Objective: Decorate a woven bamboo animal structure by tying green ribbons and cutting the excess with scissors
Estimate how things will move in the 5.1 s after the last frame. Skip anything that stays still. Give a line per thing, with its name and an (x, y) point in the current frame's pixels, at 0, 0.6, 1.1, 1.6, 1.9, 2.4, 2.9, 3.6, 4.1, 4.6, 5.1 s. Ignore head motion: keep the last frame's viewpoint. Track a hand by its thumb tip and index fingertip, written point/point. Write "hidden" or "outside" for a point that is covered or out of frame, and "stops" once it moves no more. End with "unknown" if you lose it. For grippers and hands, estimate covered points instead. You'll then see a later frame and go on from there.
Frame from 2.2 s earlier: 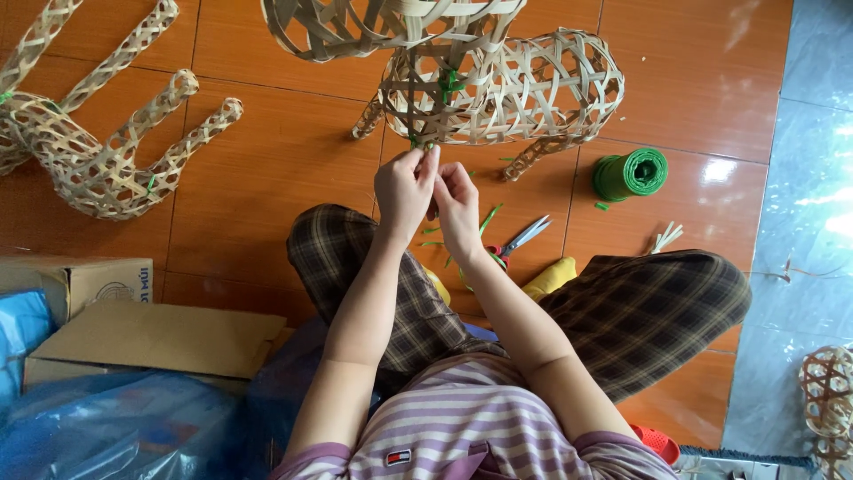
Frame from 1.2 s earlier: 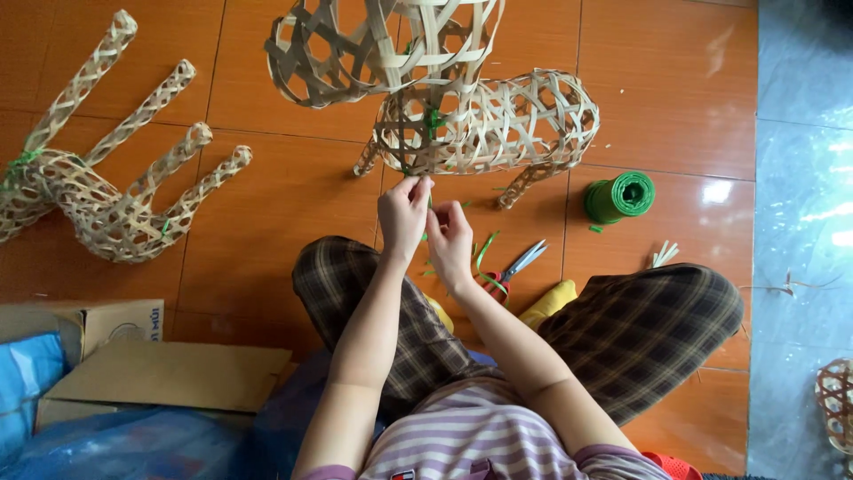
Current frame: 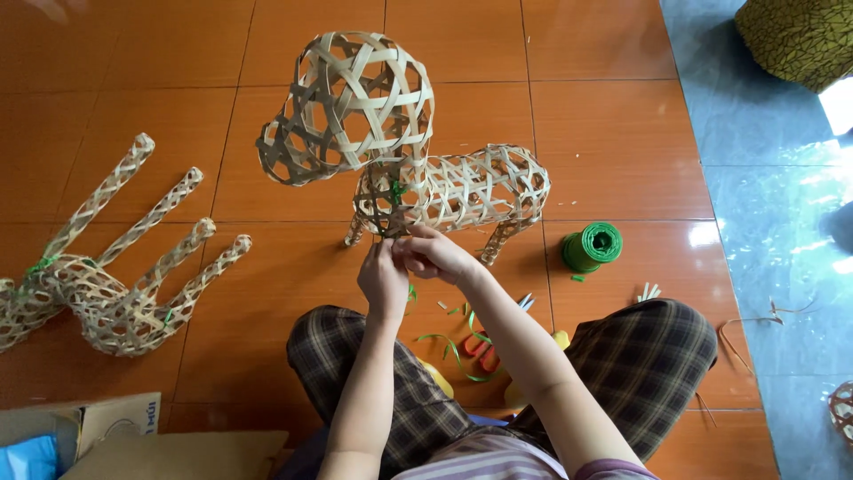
length of green ribbon: (407, 277) (406, 285) (402, 290) (400, 279) (400, 276) (401, 276) (398, 278) (405, 272) (405, 268) (397, 243) (415, 241)
left hand: (398, 249)/(400, 252) (399, 240)/(395, 248) (400, 237)/(373, 217) (405, 224)/(382, 204) (411, 217)/(399, 205) (406, 217)/(398, 208) (408, 227)/(398, 208) (408, 233)/(402, 206) (393, 238)/(379, 200) (395, 248)/(392, 252) (415, 239)/(415, 243)
right hand: (402, 242)/(401, 236) (416, 231)/(408, 212) (410, 225)/(400, 227) (413, 205)/(396, 227) (421, 217)/(409, 234) (424, 223)/(420, 208) (422, 226)/(418, 211) (421, 229)/(420, 231) (424, 236)/(425, 238) (431, 230)/(434, 232) (421, 248)/(428, 246)

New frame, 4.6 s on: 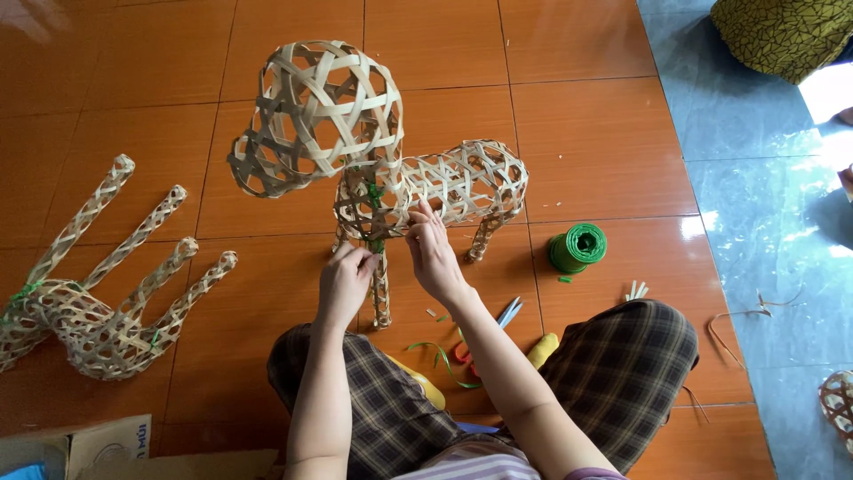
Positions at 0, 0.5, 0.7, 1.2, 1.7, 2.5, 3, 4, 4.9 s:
woven bamboo animal with head: (389, 180) (382, 183) (383, 187) (395, 193) (399, 177) (376, 173) (380, 174) (386, 162) (379, 174)
length of green ribbon: (376, 249) (392, 247) (400, 269) (397, 277) (387, 245) (381, 260) (376, 269) (399, 272) (416, 279)
left hand: (374, 255)/(372, 259) (392, 244)/(393, 248) (390, 250)/(395, 248) (403, 253)/(406, 254) (401, 242)/(407, 246) (386, 233)/(391, 234) (380, 221)/(386, 225) (391, 226)/(384, 222) (389, 237)/(394, 241)
right hand: (407, 235)/(410, 237) (399, 253)/(405, 251) (400, 258)/(406, 254) (418, 240)/(415, 253) (409, 230)/(390, 230) (386, 232)/(359, 204) (386, 229)/(379, 230) (388, 218)/(385, 215) (395, 226)/(402, 238)

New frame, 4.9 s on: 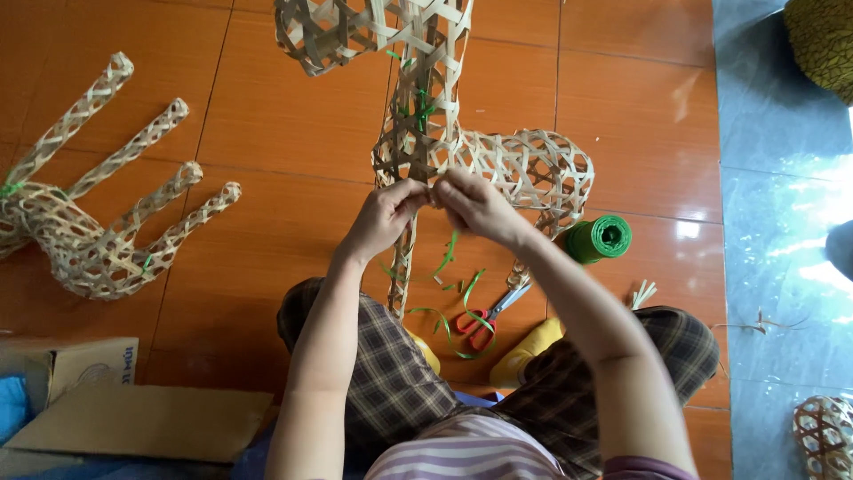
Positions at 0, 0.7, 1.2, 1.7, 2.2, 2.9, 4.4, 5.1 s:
red-handled scissors: (489, 315) (489, 315) (489, 315) (489, 315) (489, 315) (489, 315) (484, 315) (489, 285)
length of green ribbon: (450, 247) (430, 201) (394, 251) (400, 235) (410, 222) (402, 265) (416, 209) (422, 206)
left hand: (428, 197)/(433, 202) (420, 198)/(418, 193) (432, 197)/(429, 197) (428, 202)/(418, 202) (422, 193)/(415, 187) (415, 208)/(406, 224) (379, 220)/(372, 211) (429, 199)/(426, 200)
right hand: (441, 186)/(446, 201) (428, 235)/(428, 240) (437, 186)/(431, 188) (430, 200)/(433, 201) (427, 191)/(415, 182) (423, 191)/(423, 187) (465, 322)/(477, 324) (476, 279)/(477, 285)

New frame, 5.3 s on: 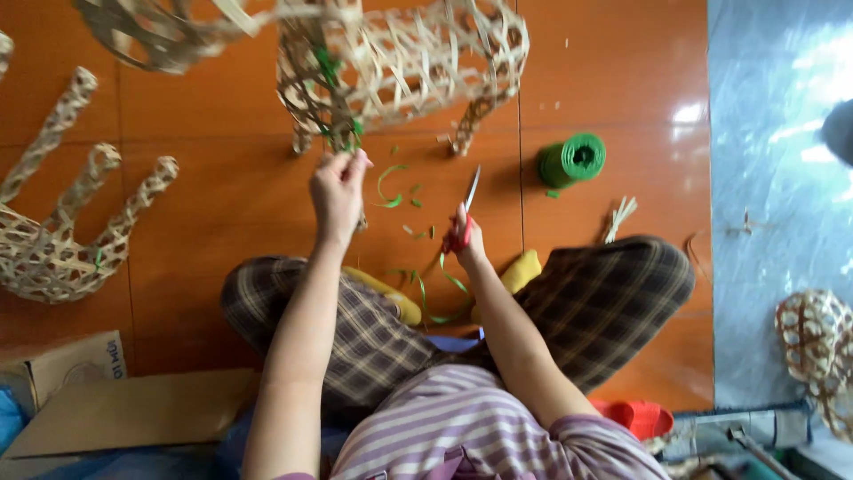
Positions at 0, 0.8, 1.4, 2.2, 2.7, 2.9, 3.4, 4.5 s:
woven bamboo animal with head: (360, 60) (359, 68) (316, 67) (334, 54) (331, 44) (331, 44) (351, 50) (407, 74)
red-handled scissors: (464, 217) (461, 194) (412, 222) (400, 218) (449, 270) stops
length of green ribbon: (380, 176) (352, 161) (328, 171) (325, 204) (393, 238) (377, 204) (407, 231) hidden
left hand: (363, 156)/(371, 170) (350, 174)/(357, 186) (318, 163)/(334, 171) (321, 169)/(329, 182) (394, 222)/(392, 229) (373, 194)/(376, 193) (310, 160)/(313, 162) (385, 168)/(366, 143)
right hand: (462, 205)/(452, 220) (457, 179)/(446, 191) (416, 238)/(414, 245) (395, 236)/(403, 225) (402, 230)/(399, 190) (376, 202)/(368, 189) (341, 179)/(358, 166) (448, 168)/(455, 159)

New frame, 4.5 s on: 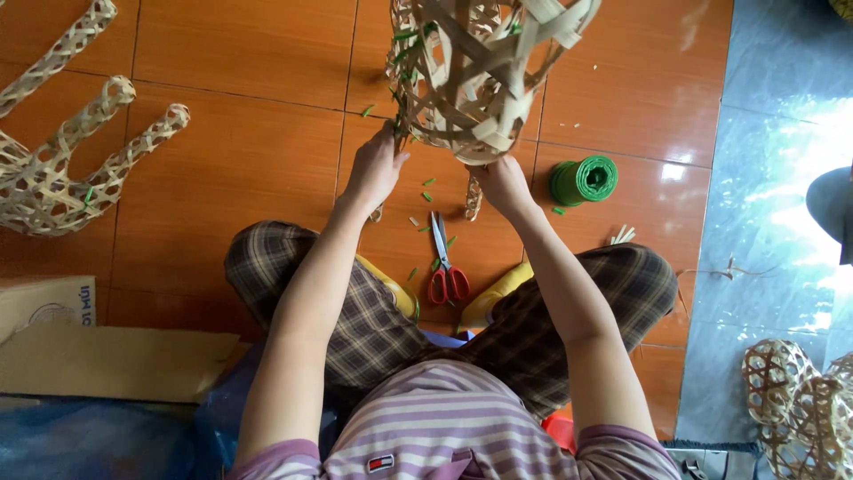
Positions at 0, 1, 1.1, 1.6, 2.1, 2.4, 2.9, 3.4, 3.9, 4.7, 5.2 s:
woven bamboo animal with head: (460, 60) (459, 87) (460, 89) (457, 101) (468, 91) (469, 81) (476, 57) (482, 37) (488, 37) (269, 14) (360, 53)
red-handled scissors: (444, 263) (444, 263) (444, 263) (444, 263) (444, 263) (444, 263) (444, 263) (444, 263) (444, 263) (420, 277) (431, 304)
length of green ribbon: hidden hidden hidden (497, 180) (495, 187) (498, 181) (506, 162) (513, 144) (520, 126) (481, 238) (465, 205)
left hand: (408, 149)/(395, 120) (408, 141)/(408, 130) (408, 144)/(409, 127) (401, 147)/(396, 115) (412, 133)/(415, 112) (412, 137)/(415, 111) (413, 141)/(416, 120) (430, 155)/(430, 129) (440, 153)/(439, 129) (359, 126)/(334, 109) (416, 151)/(404, 143)
right hand: (468, 165)/(477, 157) (480, 158)/(481, 150) (481, 156)/(485, 152) (492, 160)/(500, 147) (486, 160)/(495, 145) (489, 154)/(490, 145) (494, 136)/(486, 139) (504, 140)/(506, 142) (509, 130)/(512, 126) (424, 278)/(423, 260) (429, 196)/(451, 170)

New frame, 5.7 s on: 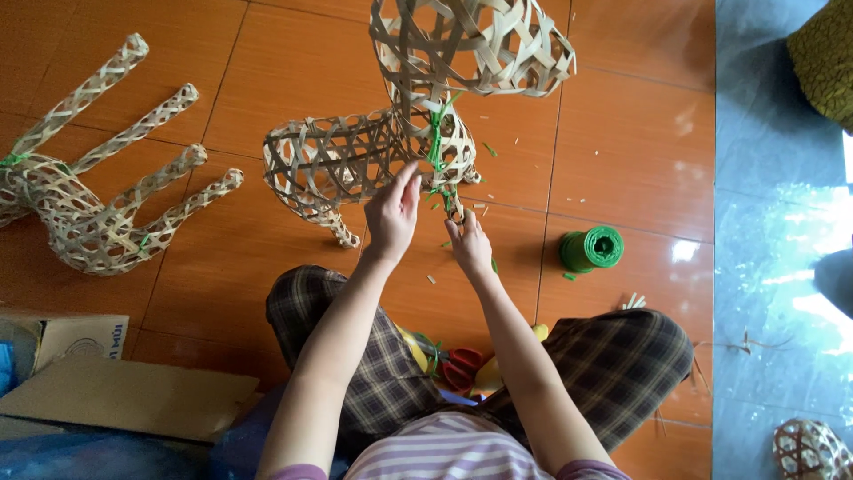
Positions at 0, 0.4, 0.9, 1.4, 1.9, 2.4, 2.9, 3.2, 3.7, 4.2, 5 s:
woven bamboo animal with head: (413, 131) (406, 124) (400, 120) (396, 125) (405, 118) (398, 118) (400, 129) (402, 128) (405, 129) (443, 157) (475, 169)
length of green ribbon: (493, 264) (496, 266) (496, 257) (492, 259) hidden hidden hidden (485, 262) (485, 260) (483, 270) (478, 287)
left hand: (418, 178)/(419, 167) (430, 143)/(423, 154) (425, 140)/(425, 162) (399, 178)/(399, 174) (418, 177)/(411, 152) (418, 171)/(404, 171) (437, 168)/(414, 187) (437, 158)/(420, 191) (440, 157)/(431, 193) (421, 196)/(411, 215) (431, 243)/(419, 234)
right hand: (445, 222)/(461, 215) (443, 221)/(456, 219) (437, 224)/(451, 224) (440, 229)/(457, 211) (433, 228)/(445, 222) (437, 234)/(445, 218) (426, 240)/(448, 216) (427, 228)/(444, 232) (429, 229)/(445, 233) (477, 254)/(496, 210) (481, 259)/(487, 260)

